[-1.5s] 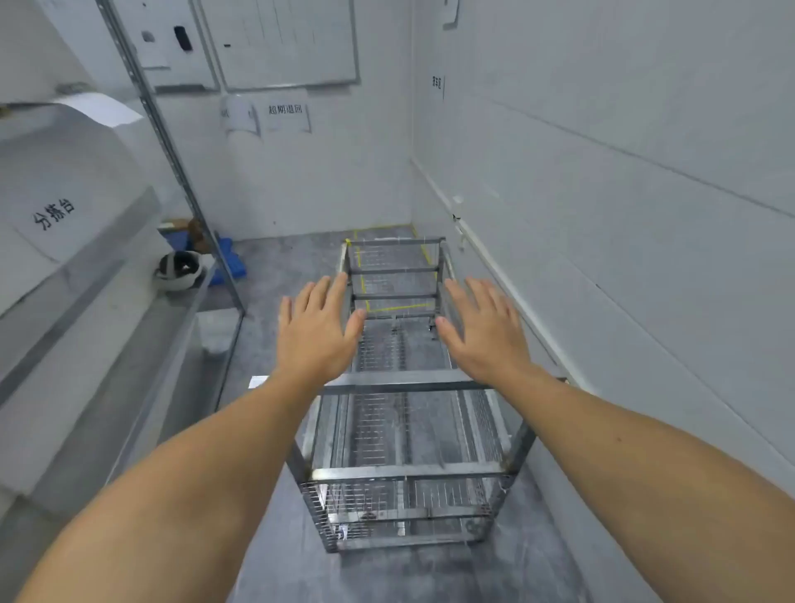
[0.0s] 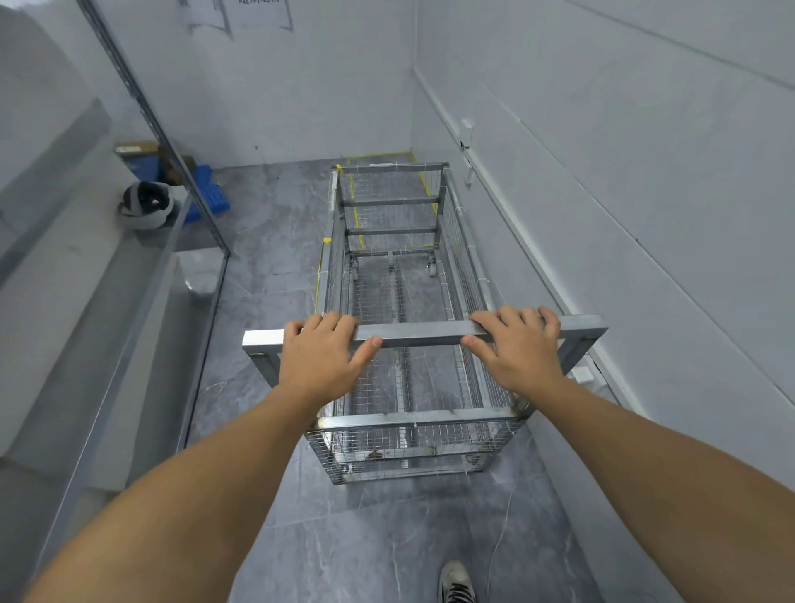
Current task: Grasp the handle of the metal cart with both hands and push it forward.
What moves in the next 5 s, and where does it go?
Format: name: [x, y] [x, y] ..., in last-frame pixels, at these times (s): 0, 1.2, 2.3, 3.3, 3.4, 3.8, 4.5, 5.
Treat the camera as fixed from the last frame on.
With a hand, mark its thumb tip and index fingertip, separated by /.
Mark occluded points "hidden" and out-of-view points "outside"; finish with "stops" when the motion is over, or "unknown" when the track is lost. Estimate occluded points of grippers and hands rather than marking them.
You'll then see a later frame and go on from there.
metal wire cage cart: [402, 326] [385, 220] [390, 130] [387, 82] [390, 79] [393, 70] [375, 60] [374, 57]
left hand: [375, 337]/[351, 339] [355, 221]/[339, 231] [366, 132]/[354, 144] [375, 85]/[363, 98] [376, 83]/[365, 95] [380, 75]/[368, 85] [363, 62]/[353, 74] [366, 60]/[356, 71]
right hand: [465, 334]/[473, 324] [423, 223]/[430, 222] [416, 136]/[420, 138] [414, 85]/[418, 94] [414, 84]/[419, 91] [416, 76]/[419, 79] [397, 65]/[401, 69] [399, 62]/[403, 66]

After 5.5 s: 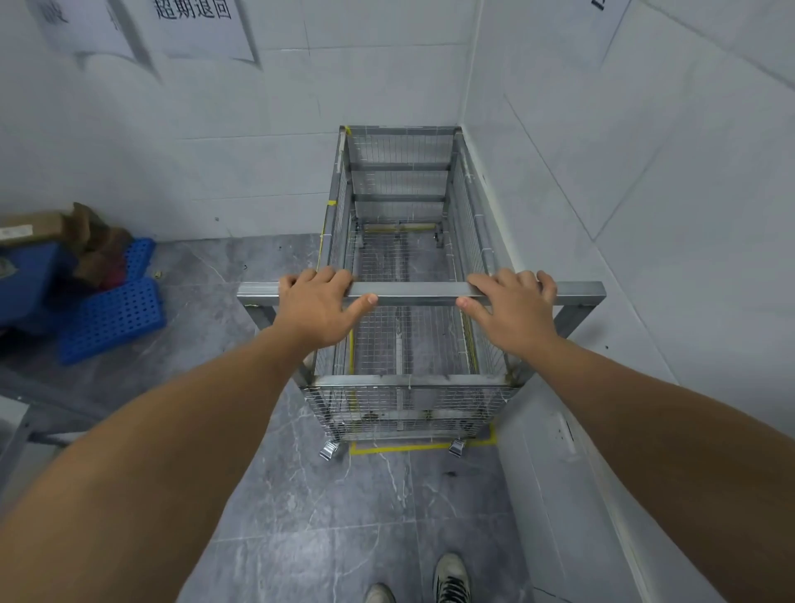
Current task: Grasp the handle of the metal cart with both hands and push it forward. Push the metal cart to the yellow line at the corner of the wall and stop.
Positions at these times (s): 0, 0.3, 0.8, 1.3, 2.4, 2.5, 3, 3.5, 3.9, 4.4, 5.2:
metal wire cage cart: [402, 293] [415, 286] [418, 289] [407, 292] [415, 292] [415, 292] [405, 293] [408, 293] [418, 283] [428, 283] [421, 283]
left hand: [371, 292]/[346, 293] [376, 286]/[351, 287] [378, 285]/[351, 286] [376, 278]/[355, 288] [378, 277]/[355, 291] [377, 277]/[353, 292] [379, 276]/[354, 288] [385, 272]/[359, 283] [385, 271]/[358, 282] [385, 269]/[357, 280] [386, 276]/[359, 286]
right hand: [462, 294]/[469, 286] [465, 289]/[470, 281] [465, 290]/[469, 277] [472, 274]/[471, 278] [469, 286]/[474, 281] [468, 285]/[475, 281] [469, 284]/[487, 286] [473, 277]/[492, 278] stops

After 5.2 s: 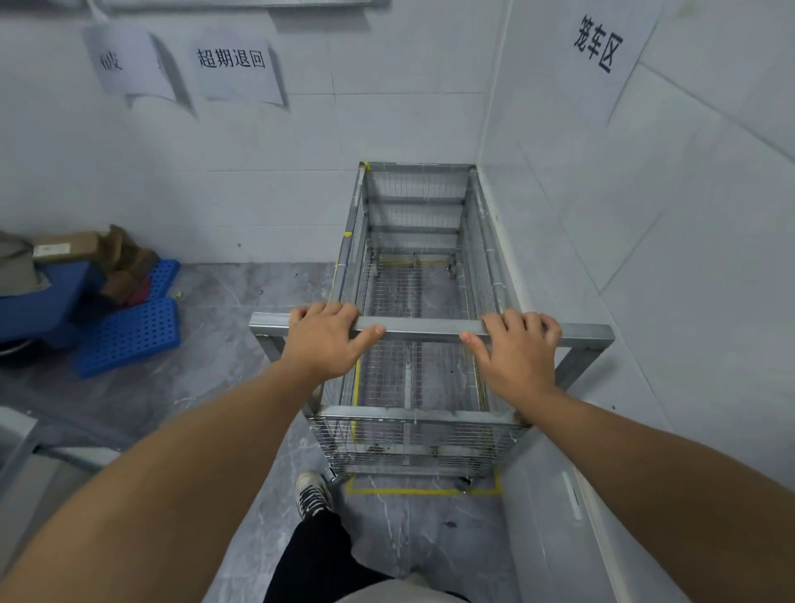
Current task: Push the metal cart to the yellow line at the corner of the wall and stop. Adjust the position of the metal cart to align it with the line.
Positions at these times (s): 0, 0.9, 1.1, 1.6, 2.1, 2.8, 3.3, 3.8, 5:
metal wire cage cart: [415, 332] [407, 330] [409, 329] [412, 329] [405, 326] [404, 328] [401, 328] [405, 331] [350, 317]
left hand: [378, 324]/[353, 331] [375, 321]/[347, 324] [375, 323]/[349, 324] [376, 320]/[348, 324] [369, 320]/[342, 324] [369, 319]/[341, 323] [370, 321]/[343, 324] [369, 320]/[343, 325] [289, 303]/[292, 292]
right hand: [470, 330]/[490, 333] [462, 328]/[487, 331] [462, 328]/[486, 330] [463, 326]/[487, 327] [457, 326]/[479, 329] [456, 325]/[479, 327] [457, 326]/[482, 327] [458, 327]/[482, 329] [414, 315]/[429, 315]

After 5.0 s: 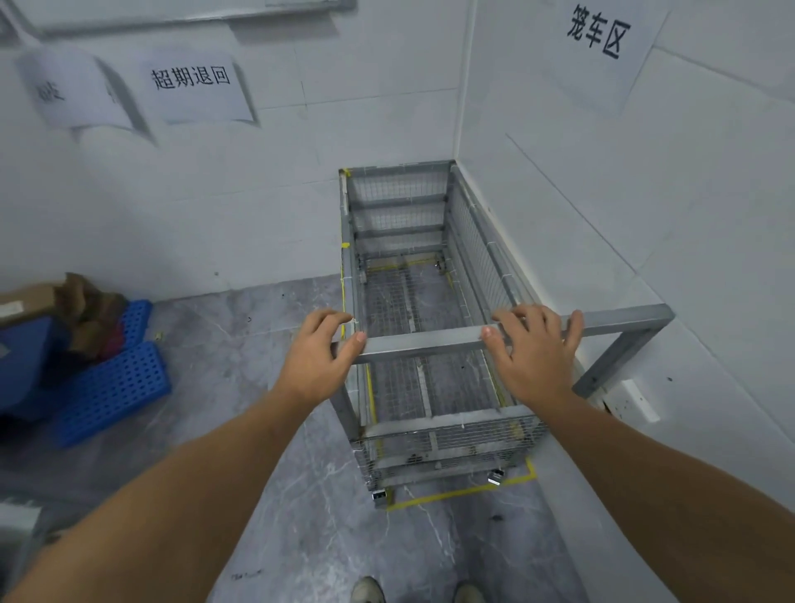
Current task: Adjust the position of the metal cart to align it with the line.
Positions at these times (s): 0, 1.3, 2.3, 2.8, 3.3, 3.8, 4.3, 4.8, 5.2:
metal wire cage cart: [422, 338] [396, 326] [442, 333] [431, 333] [455, 335] [500, 329] [500, 328] [502, 330] [504, 345]
left hand: [359, 334]/[351, 321] [374, 343]/[383, 336] [423, 338]/[417, 331] [461, 347]/[451, 317] [461, 346]/[441, 324] [486, 336]/[458, 314] [482, 329]/[454, 307] [480, 318]/[442, 291] [470, 320]/[443, 291]
right hand: [492, 326]/[497, 322] [474, 326]/[506, 313] [529, 312]/[545, 309] [512, 309]/[514, 326] [522, 314]/[523, 319] [564, 318]/[560, 317] [562, 315]/[554, 309] [556, 313]/[545, 301] [550, 317]/[547, 307]

